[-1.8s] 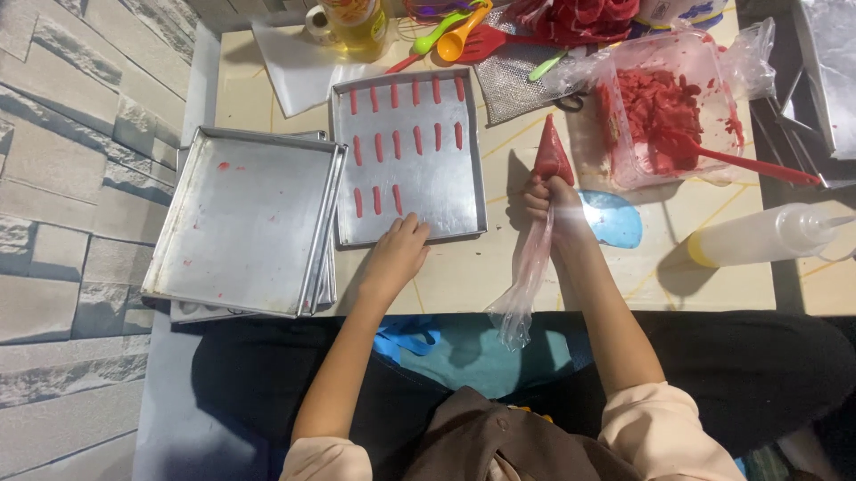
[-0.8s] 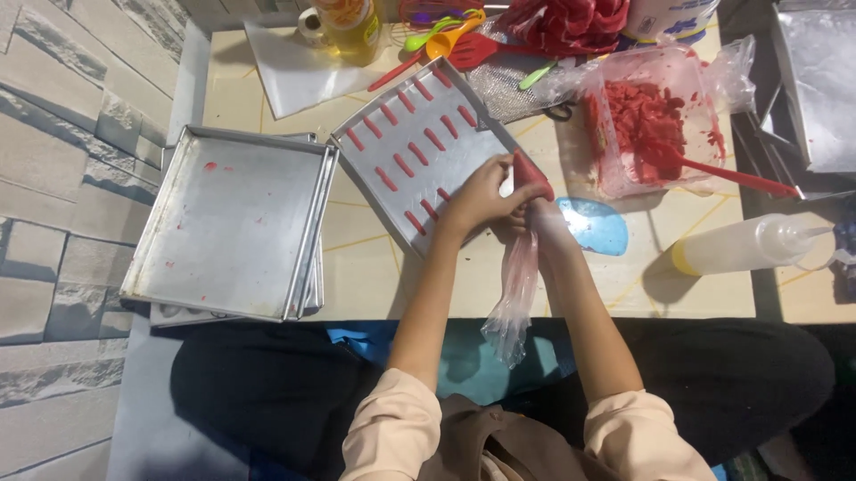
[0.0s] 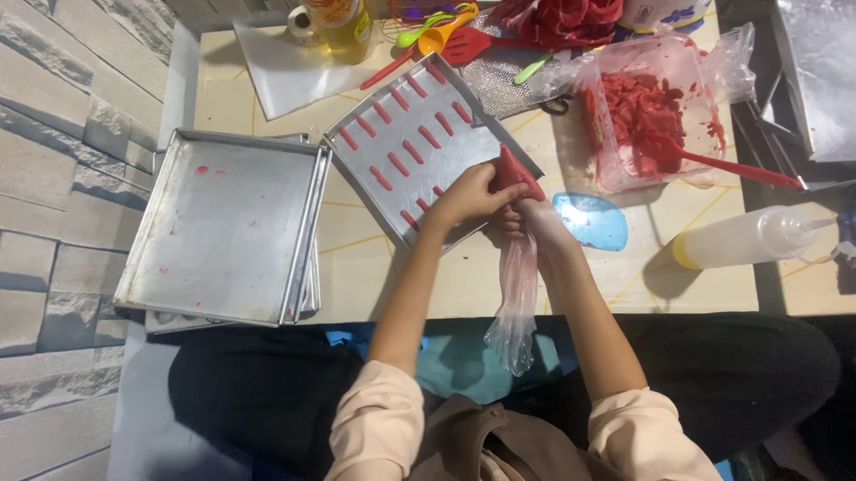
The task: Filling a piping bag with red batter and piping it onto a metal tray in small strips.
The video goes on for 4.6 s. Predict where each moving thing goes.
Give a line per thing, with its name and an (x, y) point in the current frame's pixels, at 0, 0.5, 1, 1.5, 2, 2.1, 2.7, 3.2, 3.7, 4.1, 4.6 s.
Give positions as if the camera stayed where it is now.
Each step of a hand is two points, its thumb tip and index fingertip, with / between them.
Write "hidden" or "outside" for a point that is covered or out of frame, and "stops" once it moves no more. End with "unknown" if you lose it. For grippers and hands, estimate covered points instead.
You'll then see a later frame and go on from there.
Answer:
piping bag with red batter: (519, 230) (533, 239) (536, 243) (541, 208) (532, 202) (532, 201) (525, 198) (523, 193) (525, 186) stops
left hand: (527, 191)/(507, 186) (364, 145)/(388, 142) (338, 140)/(359, 133) (339, 144)/(358, 134) (339, 143)/(356, 132) (339, 144)/(356, 135) (339, 144)/(357, 133) (346, 148)/(364, 137) stops
right hand: (501, 207)/(502, 205) (561, 172)/(483, 194) (506, 210)/(501, 186) (490, 207)/(515, 185) (496, 202)/(524, 193) (496, 202)/(524, 195) (488, 198)/(496, 184) (487, 188)/(511, 184) (485, 180)/(506, 175) (482, 180)/(502, 173) (482, 180)/(499, 173)

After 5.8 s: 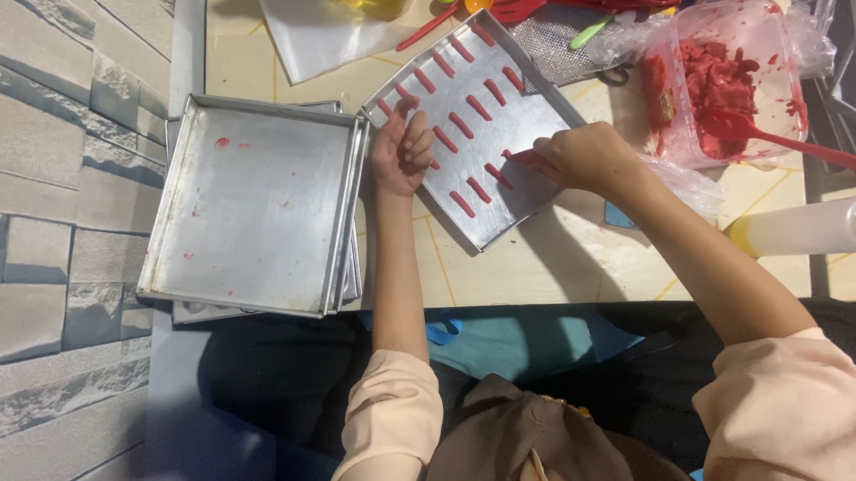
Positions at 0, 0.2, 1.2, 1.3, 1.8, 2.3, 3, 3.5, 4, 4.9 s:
piping bag with red batter: (588, 166) (589, 166) (595, 171) (596, 172) (598, 176) (602, 180) (631, 185) (614, 206) (609, 158) (602, 164)
right hand: (536, 160)/(552, 154) (537, 163)/(552, 155) (546, 169)/(556, 167) (550, 168)/(553, 165) (555, 178)/(546, 167) (553, 184)/(546, 174) (564, 175)/(562, 168) (581, 158)/(583, 150) (578, 150)/(582, 139) (541, 142)/(567, 144)

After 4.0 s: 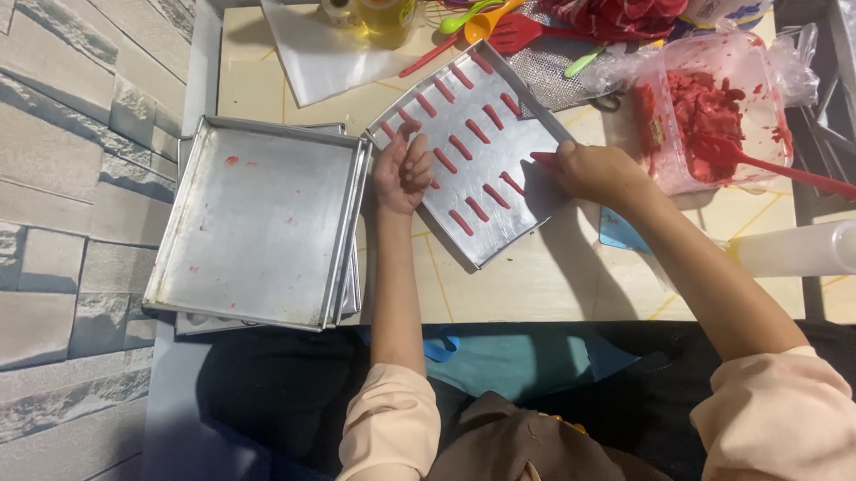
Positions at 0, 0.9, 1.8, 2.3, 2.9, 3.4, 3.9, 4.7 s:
piping bag with red batter: (605, 183) (598, 188) (597, 184) (597, 184) (601, 187) (603, 188) (606, 189) (623, 158)
right hand: (575, 175)/(578, 165) (539, 167)/(564, 169) (540, 164)/(558, 169) (540, 168)/(555, 172) (547, 177)/(557, 179) (553, 180)/(555, 182) (566, 190)/(559, 187) (597, 156)/(593, 151)

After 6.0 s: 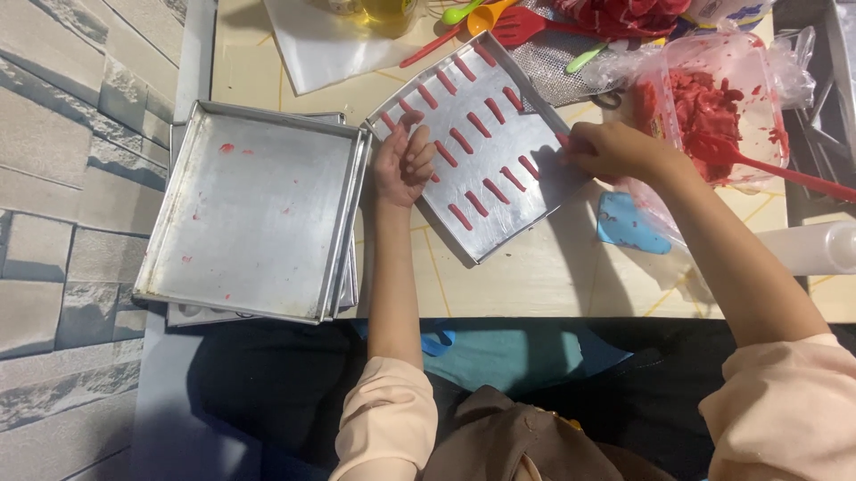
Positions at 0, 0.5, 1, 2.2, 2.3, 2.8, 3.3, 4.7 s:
right hand: (574, 165)/(574, 153) (575, 160)/(585, 155) (582, 156)/(590, 147) (587, 167)/(584, 158) (581, 166)/(582, 157) (583, 160)/(584, 159) (590, 166)/(577, 161) (605, 171)/(584, 171)

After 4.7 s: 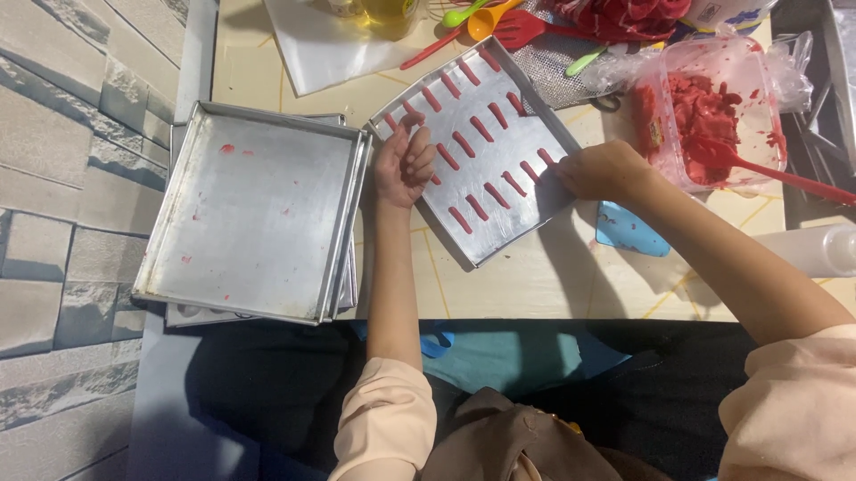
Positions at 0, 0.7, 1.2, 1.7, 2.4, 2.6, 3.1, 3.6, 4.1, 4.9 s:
piping bag with red batter: (622, 179) (622, 182) (621, 182) (654, 248) (647, 249) stops
red silicone spatula: (765, 171) (765, 171) (765, 171) (765, 171) (765, 171) (765, 171) (752, 151) (789, 162) (743, 212) (742, 211)
left hand: (397, 127)/(415, 115) (398, 126)/(416, 114) (396, 124)/(416, 114) (398, 125)/(418, 115) (414, 190)/(416, 187) (426, 190)/(410, 182) (425, 194)/(413, 187) stops
right hand: (603, 172)/(582, 171) (589, 181)/(580, 177) (598, 177)/(589, 180) (605, 212)/(624, 204) (617, 220)/(631, 187) (679, 226)/(673, 208) (757, 158)/(755, 142) (815, 187)/(812, 168) (738, 246)/(767, 193) (733, 245)/(769, 190)

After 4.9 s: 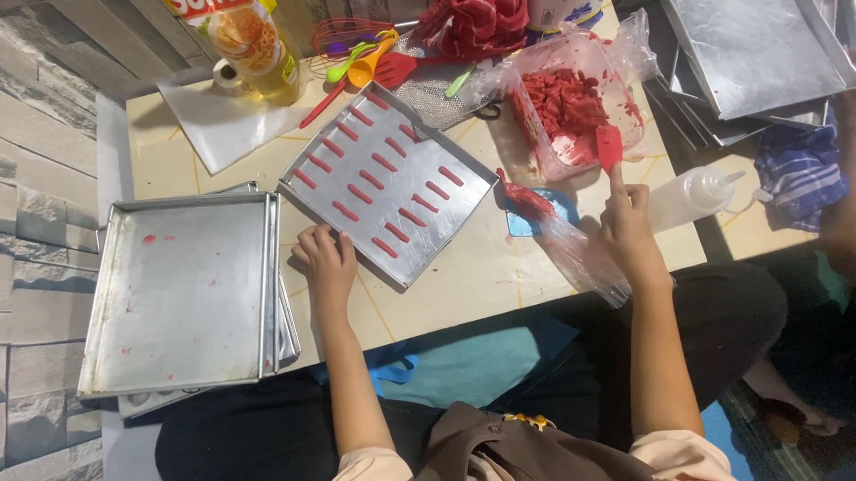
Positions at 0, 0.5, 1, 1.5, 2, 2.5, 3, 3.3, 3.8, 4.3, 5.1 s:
red silicone spatula: (617, 180) (618, 191) (614, 211) (626, 225) (618, 225) (607, 205) (591, 198) (596, 206) (597, 223) (627, 233) (585, 215)
right hand: (612, 212)/(618, 159) (614, 223)/(617, 171) (608, 243)/(611, 193) (629, 231)/(630, 196) (618, 224)/(627, 195) (608, 203)/(611, 175) (592, 184)/(591, 173) (599, 193)/(600, 180) (600, 210)/(599, 198) (637, 221)/(627, 209) (587, 192)/(578, 199)

